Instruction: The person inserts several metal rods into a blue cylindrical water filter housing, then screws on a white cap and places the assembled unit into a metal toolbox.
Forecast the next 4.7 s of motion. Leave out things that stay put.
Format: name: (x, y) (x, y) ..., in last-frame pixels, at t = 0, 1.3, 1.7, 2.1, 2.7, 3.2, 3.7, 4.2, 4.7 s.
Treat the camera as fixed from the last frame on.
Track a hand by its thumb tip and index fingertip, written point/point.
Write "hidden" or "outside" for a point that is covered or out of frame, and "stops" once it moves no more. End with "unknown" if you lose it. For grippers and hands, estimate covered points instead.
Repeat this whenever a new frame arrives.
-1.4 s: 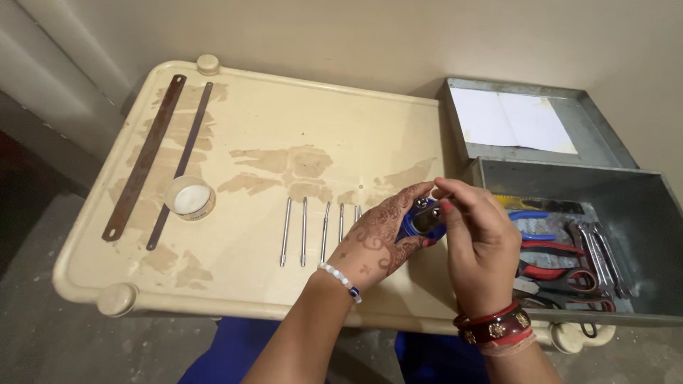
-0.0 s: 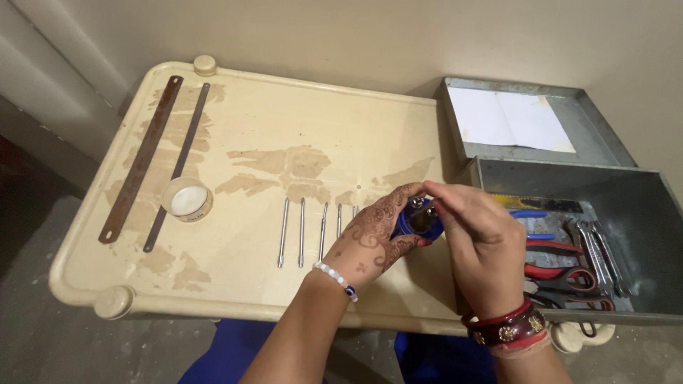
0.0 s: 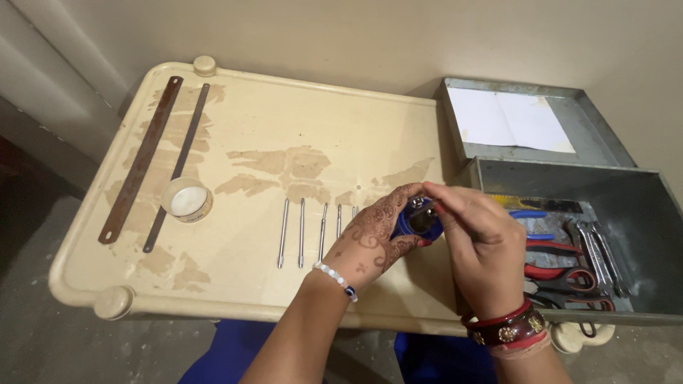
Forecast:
blue cylindrical housing: (418, 220) (417, 221) (418, 222) (411, 220) (412, 218) (400, 226) stops
left hand: (428, 246)/(424, 187) (425, 246)/(420, 183) (425, 247)/(422, 185) (427, 245)/(421, 182) (427, 245)/(413, 188) (354, 214)/(364, 182) (307, 220)/(313, 190) (292, 227)/(282, 201) (288, 228)/(278, 214)
right hand: (440, 206)/(430, 183) (439, 205)/(438, 192) (442, 206)/(441, 193) (429, 209)/(427, 199) (442, 200)/(435, 187) (423, 200)/(414, 191) (362, 220)/(347, 212) (298, 264)/(291, 255) (294, 279)/(284, 257)

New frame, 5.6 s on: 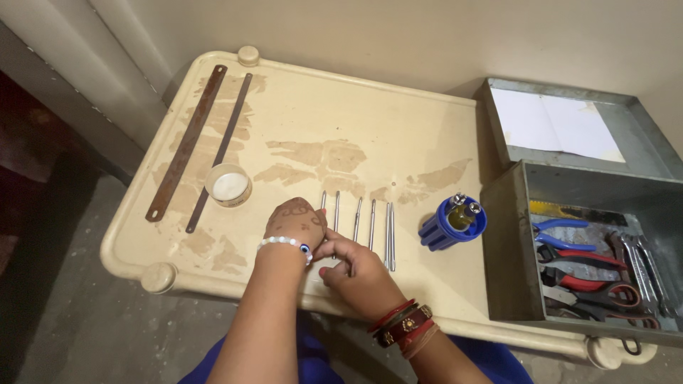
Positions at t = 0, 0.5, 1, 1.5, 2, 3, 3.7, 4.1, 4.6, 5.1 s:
blue cylindrical housing: (452, 223) (452, 223) (452, 223) (452, 223) (452, 223) (465, 217) stops
thin silver metal rod: (322, 209) (319, 206) (379, 191) (435, 185) (461, 197) (501, 208) (497, 201) (496, 199) (494, 198) (488, 196)
left hand: (320, 209)/(305, 222) (318, 205)/(307, 212) (373, 196)/(367, 197) (424, 196)/(422, 193) (452, 218)/(447, 203) (480, 245)/(440, 179) (486, 241)/(446, 191) (484, 242)/(456, 191) (477, 240)/(460, 189) (476, 241)/(460, 188)
right hand: (325, 276)/(317, 266) (325, 264)/(319, 261) (386, 216)/(386, 201) (431, 193)/(436, 179) (469, 200)/(472, 190) (506, 203)/(508, 193) (501, 202)/(498, 187) (502, 201)/(498, 186) (498, 196)/(493, 182) (495, 198)/(487, 184)

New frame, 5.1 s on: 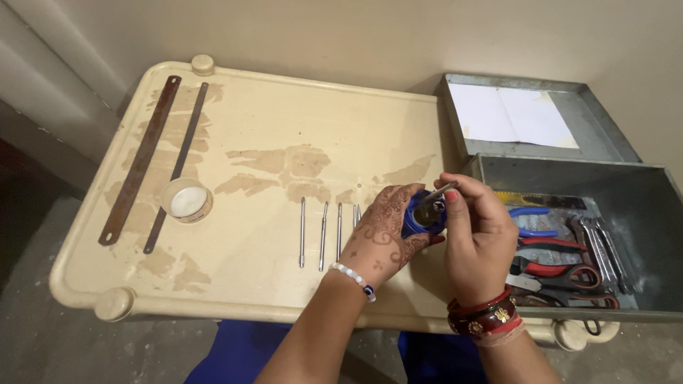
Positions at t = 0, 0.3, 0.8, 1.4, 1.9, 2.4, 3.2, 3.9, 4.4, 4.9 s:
blue cylindrical housing: (424, 214) (420, 215) (421, 219) (418, 220) (394, 224) stops
thin silver metal rod: (302, 231) (302, 231) (302, 231) (302, 231) (302, 231) (302, 231) (302, 231) (280, 227) (290, 224) (310, 209)
left hand: (438, 238)/(420, 186) (435, 236)/(425, 189) (428, 234)/(425, 184) (423, 237)/(424, 184) (389, 231)/(384, 180) (289, 199)/(300, 184) (298, 223)/(293, 218) (313, 211)/(294, 221) (311, 207)/(313, 214) (348, 194)/(341, 195)
right hand: (451, 194)/(443, 180) (442, 195)/(437, 182) (423, 206)/(424, 192) (423, 208)/(425, 195) (424, 198)/(417, 189) (353, 219)/(344, 208) (308, 258)/(303, 234) (309, 262)/(306, 244) (310, 248)/(312, 233) (345, 216)/(349, 202)

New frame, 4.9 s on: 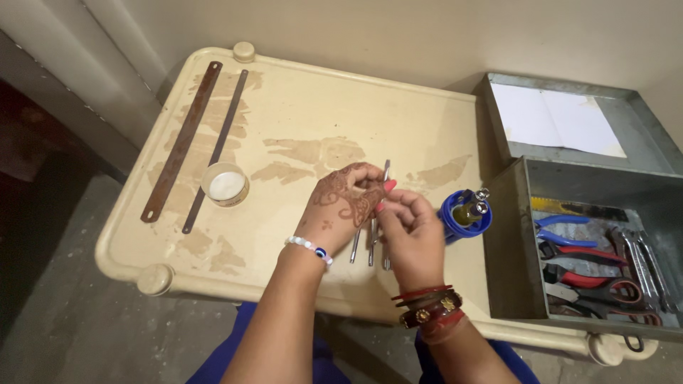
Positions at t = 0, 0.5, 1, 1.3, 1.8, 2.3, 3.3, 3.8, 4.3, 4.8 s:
blue cylindrical housing: (462, 217) (462, 217) (462, 217) (462, 217) (462, 217) (481, 212) (475, 209) (471, 210) stops
thin silver metal rod: (381, 197) (416, 188) (462, 179) (490, 177) (514, 179) (518, 177) (514, 181) (499, 187) (488, 189) hidden
left hand: (390, 187)/(381, 188) (416, 173)/(411, 169) (431, 171)/(436, 169) (431, 189)/(441, 179) (445, 232)/(448, 176) (488, 242)/(465, 176) (465, 234)/(465, 172) (471, 238)/(465, 168) (459, 229)/(458, 172) (466, 221)/(465, 177)
right hand: (383, 209)/(386, 196) (406, 197)/(410, 178) (445, 192)/(454, 171) (472, 189)/(481, 172) (489, 187)/(500, 176) (482, 198)/(489, 188) (479, 200)/(481, 188) (474, 202)/(478, 193) (459, 205)/(466, 194) (462, 204)/(472, 185)

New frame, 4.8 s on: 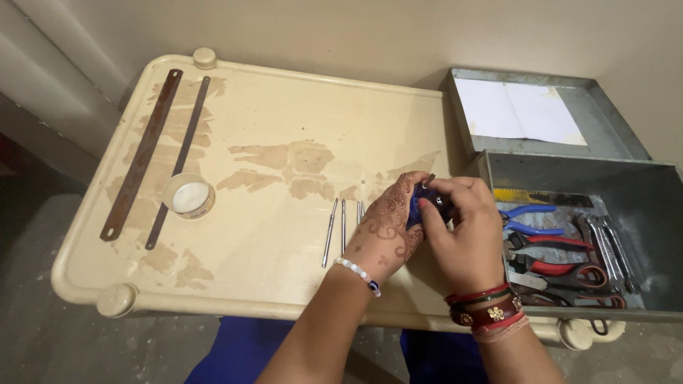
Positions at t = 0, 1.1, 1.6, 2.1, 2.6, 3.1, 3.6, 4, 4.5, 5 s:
thin silver metal rod: (330, 233) (330, 233) (330, 233) (330, 233) (330, 233) (330, 233) (308, 230) (306, 227) (303, 224) (338, 200)
left hand: (430, 218)/(427, 175) (436, 224)/(415, 168) (381, 215)/(394, 178) (321, 207)/(337, 185) (316, 218)/(320, 203) (320, 224)/(321, 218) (320, 222)/(319, 223) (325, 222)/(313, 223) (325, 216)/(310, 216) (358, 199)/(352, 195)
right hand: (425, 202)/(433, 182) (445, 193)/(438, 180) (441, 193)/(434, 179) (385, 208)/(379, 193) (341, 238)/(339, 210) (332, 253)/(334, 227) (334, 242)/(328, 224) (334, 239)/(327, 226) (338, 237)/(332, 223) (370, 201)/(364, 191)

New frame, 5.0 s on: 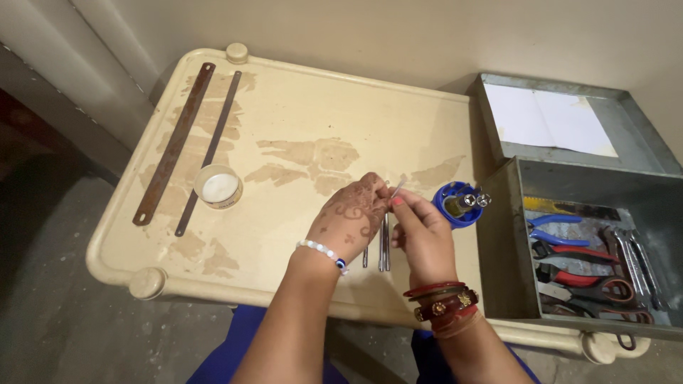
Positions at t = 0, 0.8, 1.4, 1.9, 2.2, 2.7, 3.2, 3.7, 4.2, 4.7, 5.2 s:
thin silver metal rod: (391, 197) (420, 193) (470, 191) (507, 188) (502, 190) (494, 190) hidden hidden hidden hidden hidden
left hand: (387, 199)/(381, 195) (409, 195)/(405, 186) (434, 214)/(424, 201) (459, 237)/(444, 172) (469, 243)/(452, 174) (468, 234)/(453, 184) (468, 230)/(460, 185) (456, 224)/(456, 181) (455, 222)/(455, 181) (442, 233)/(444, 174) (366, 198)/(383, 167)
right hand: (398, 202)/(391, 192) (421, 193)/(414, 189) (479, 182)/(477, 179) (521, 180)/(519, 174) (505, 183)/(505, 177) (490, 187)/(491, 180) (465, 192)/(475, 185) (450, 202)/(458, 191) (449, 205)/(455, 194) (455, 202)/(460, 191) (432, 208)/(431, 199)

